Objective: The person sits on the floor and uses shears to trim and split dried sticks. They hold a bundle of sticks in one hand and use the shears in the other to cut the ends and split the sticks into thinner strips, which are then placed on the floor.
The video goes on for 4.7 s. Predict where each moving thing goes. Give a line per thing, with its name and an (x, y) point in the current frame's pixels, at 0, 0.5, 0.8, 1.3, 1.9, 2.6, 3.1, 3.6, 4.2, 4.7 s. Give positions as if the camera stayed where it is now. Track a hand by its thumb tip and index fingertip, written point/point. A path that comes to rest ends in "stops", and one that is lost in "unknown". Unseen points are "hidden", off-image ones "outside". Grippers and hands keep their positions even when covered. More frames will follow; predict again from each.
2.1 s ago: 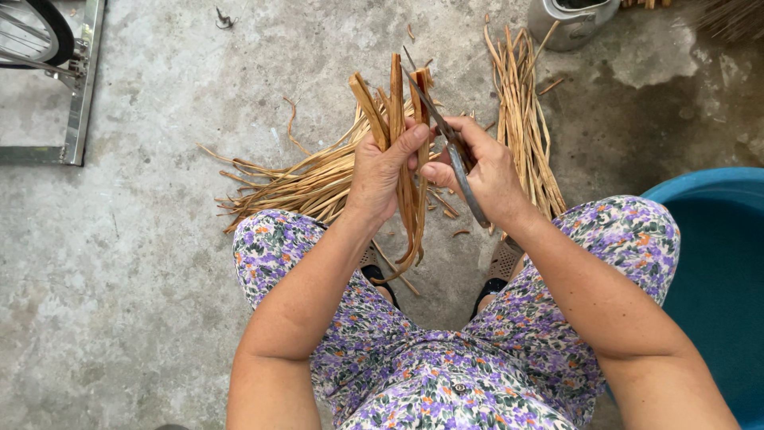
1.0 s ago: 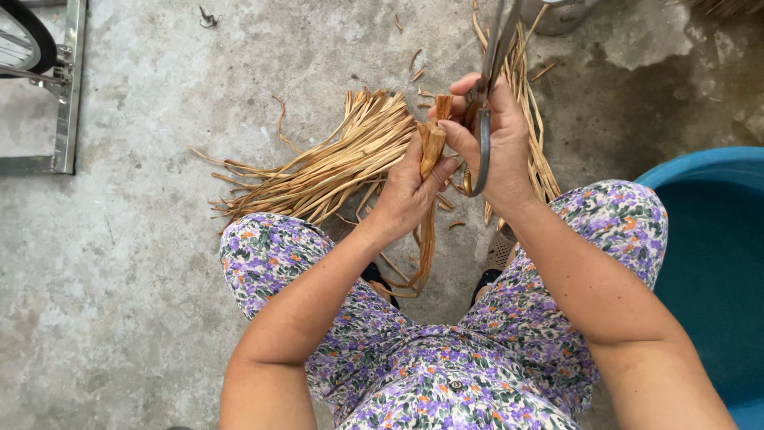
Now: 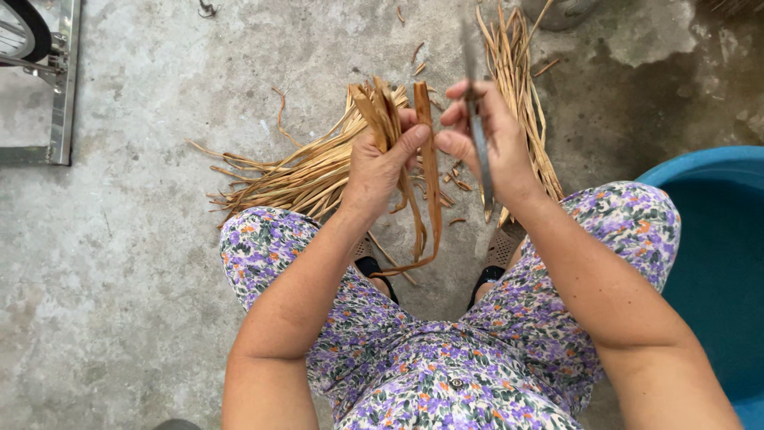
metal shears: (473, 105) (437, 127) (438, 128) (472, 111) (497, 90) (475, 101) (469, 104) (430, 126) (431, 131) (418, 143)
small bunch of dried stalks: (408, 165) (402, 159) (402, 158) (421, 176) (425, 168) (408, 147) (405, 156) (384, 156) (384, 158) (353, 141)
left hand: (421, 131)/(422, 124) (410, 123)/(412, 115) (409, 119)/(410, 112) (442, 145)/(437, 115) (415, 121)/(427, 125) (431, 135)/(429, 127) (419, 126)/(418, 119) (393, 111)/(395, 108) (392, 108)/(394, 105) (372, 113)/(364, 119)
right hand: (436, 135)/(448, 98) (411, 163)/(430, 121) (414, 157)/(426, 137) (429, 142)/(450, 104) (453, 124)/(465, 91) (433, 132)/(453, 85) (433, 139)/(449, 95) (409, 172)/(426, 117) (411, 159)/(422, 139) (414, 138)/(408, 164)

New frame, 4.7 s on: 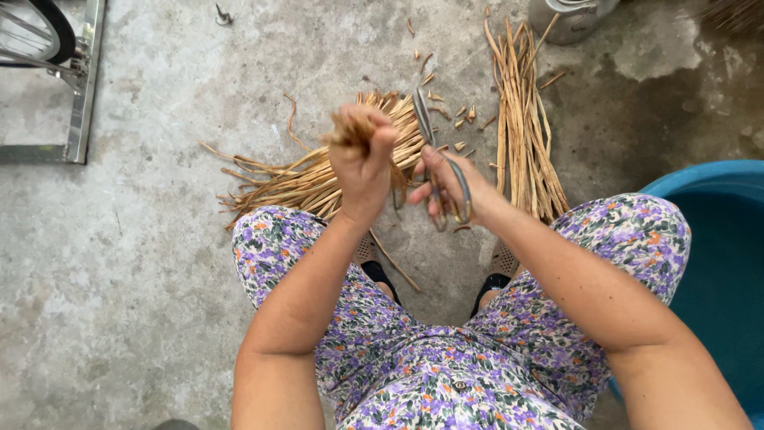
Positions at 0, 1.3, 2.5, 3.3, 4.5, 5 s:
metal shears: (432, 153) (394, 210) (488, 107) (441, 128) hidden (529, 148)
small bunch of dried stalks: (372, 149) (339, 115) (368, 123) (366, 132) hidden hidden
left hand: (393, 124)/(384, 129) (329, 82)/(347, 70) (377, 138)/(384, 133) (356, 93)/(379, 100) (304, 88)/(301, 66) (292, 93)/(288, 76)
right hand: (428, 148)/(421, 172) (395, 222)/(390, 195) (472, 137)/(473, 106) (416, 168)/(425, 133) unknown

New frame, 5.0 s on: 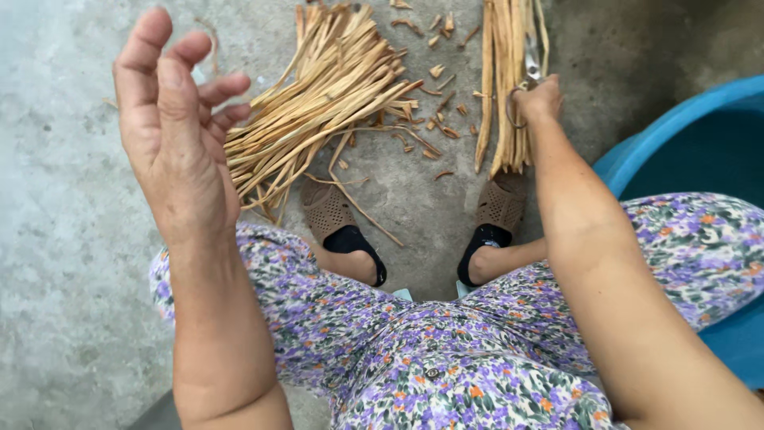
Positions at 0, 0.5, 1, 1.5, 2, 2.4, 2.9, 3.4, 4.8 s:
metal shears: (531, 69) (584, 20) (506, 40) (516, 45) (485, 57) outside (518, 8) (570, 0) (517, 67)
small bunch of dried stalks: hidden hidden hidden (306, 102) (214, 28) (472, 121) (446, 137) (418, 148) (388, 143)
left hand: (164, 77)/(156, 35) (184, 51)/(193, 58) (327, 120)/(320, 91) (308, 104)/(305, 93) (231, 3)/outside (471, 141)/(473, 120) (485, 132)/(484, 56) (454, 127)/(471, 95) (409, 112)/(428, 91)
right hand: (510, 86)/(545, 72) outside (488, 73)/(491, 44) (497, 72)/(500, 46) (463, 80)/(466, 63) (543, 68)/outside (457, 95)/(478, 20) (497, 82)/outside (463, 130)/(499, 37)

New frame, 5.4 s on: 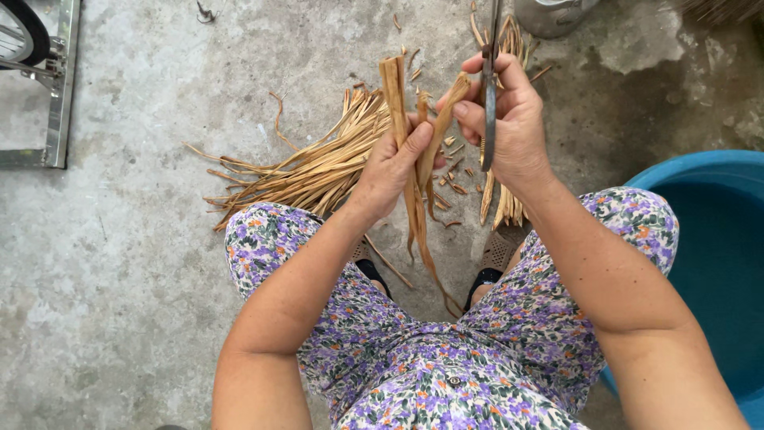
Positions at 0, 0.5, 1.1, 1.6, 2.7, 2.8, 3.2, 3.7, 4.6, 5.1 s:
metal shears: (489, 66) (477, 75) (443, 111) (425, 121) (466, 92) (464, 87) (472, 79) (454, 101) (441, 118) (463, 95)
small bunch of dried stalks: (412, 161) (404, 150) (384, 146) (386, 146) (411, 158) (418, 158) (408, 153) (391, 150) (396, 152) (424, 167)
left hand: (421, 127)/(436, 130) (428, 130)/(436, 129) (389, 103)/(399, 99) (393, 105)/(400, 102) (434, 134)/(433, 113) (445, 147)/(436, 110) (426, 133)/(423, 114) (404, 118)/(409, 113) (396, 108)/(404, 104) (451, 150)/(440, 120)
right hand: (456, 105)/(470, 69) (441, 114)/(461, 68) (425, 166)/(441, 100) (418, 170)/(431, 111) (429, 132)/(452, 87) (428, 130)/(453, 82) (436, 128)/(454, 80) (424, 141)/(441, 91) (417, 144)/(429, 121) (424, 128)/(446, 91)

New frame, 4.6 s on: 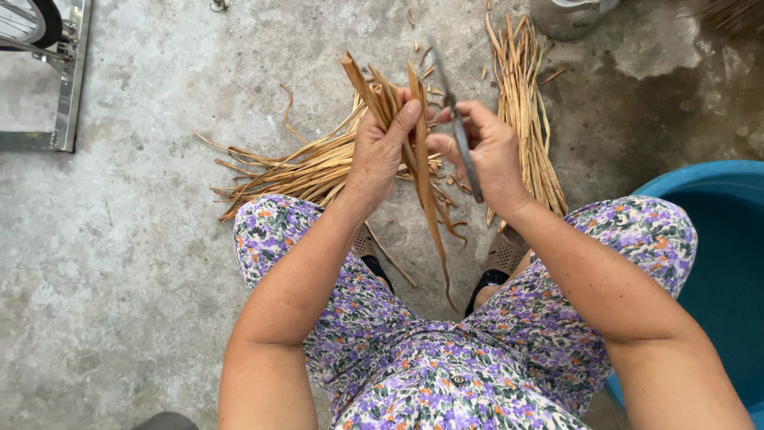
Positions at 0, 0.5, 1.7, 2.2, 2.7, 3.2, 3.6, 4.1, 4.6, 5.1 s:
metal shears: (455, 117) (480, 95) (446, 121) (443, 124) (450, 123) (477, 86) (443, 139) (391, 215) (481, 107) (480, 107)
small bunch of dried stalks: (408, 149) (436, 166) (412, 153) (410, 153) (394, 139) (454, 135) (419, 146) (342, 126) (356, 133) (380, 136)
left hand: (411, 105)/(419, 102) (464, 149)/(453, 119) (415, 107)/(416, 102) (412, 105)/(413, 103) (379, 93)/(385, 88) (480, 235)/(496, 202) (399, 102)/(414, 108) (324, 56)/(346, 50) (361, 94)/(389, 108) (392, 130)/(405, 144)
right hand: (430, 143)/(442, 120) (439, 126)/(462, 91) (419, 157)/(441, 115) (419, 156)/(437, 124) (436, 128)/(433, 142) (442, 128)/(448, 114) (417, 173)/(428, 148) (402, 235)/(394, 202) (459, 146)/(464, 102) (461, 140)/(465, 107)

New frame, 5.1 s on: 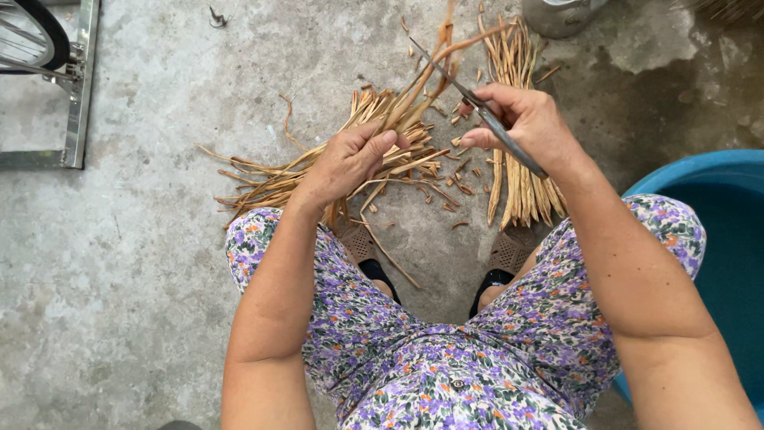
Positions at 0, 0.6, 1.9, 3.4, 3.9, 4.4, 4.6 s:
metal shears: (480, 107) (437, 117) (549, 117) (561, 82) (520, 90) (506, 91) (507, 91)
small bunch of dried stalks: (380, 141) (368, 134) (534, 138) hidden hidden hidden hidden
left hand: (392, 134)/(405, 148) (357, 85)/(384, 105) (278, 123)/(262, 98) (330, 150)/(320, 132) (351, 145)/(342, 137) (354, 150)/(346, 142) (350, 142)/(342, 135)
right hand: (462, 142)/(464, 108) (414, 164)/(419, 124) (535, 121)/(552, 116) (541, 114)/(557, 88) (512, 121)/(518, 91) (500, 122)/(505, 93) (498, 121)/(506, 92)

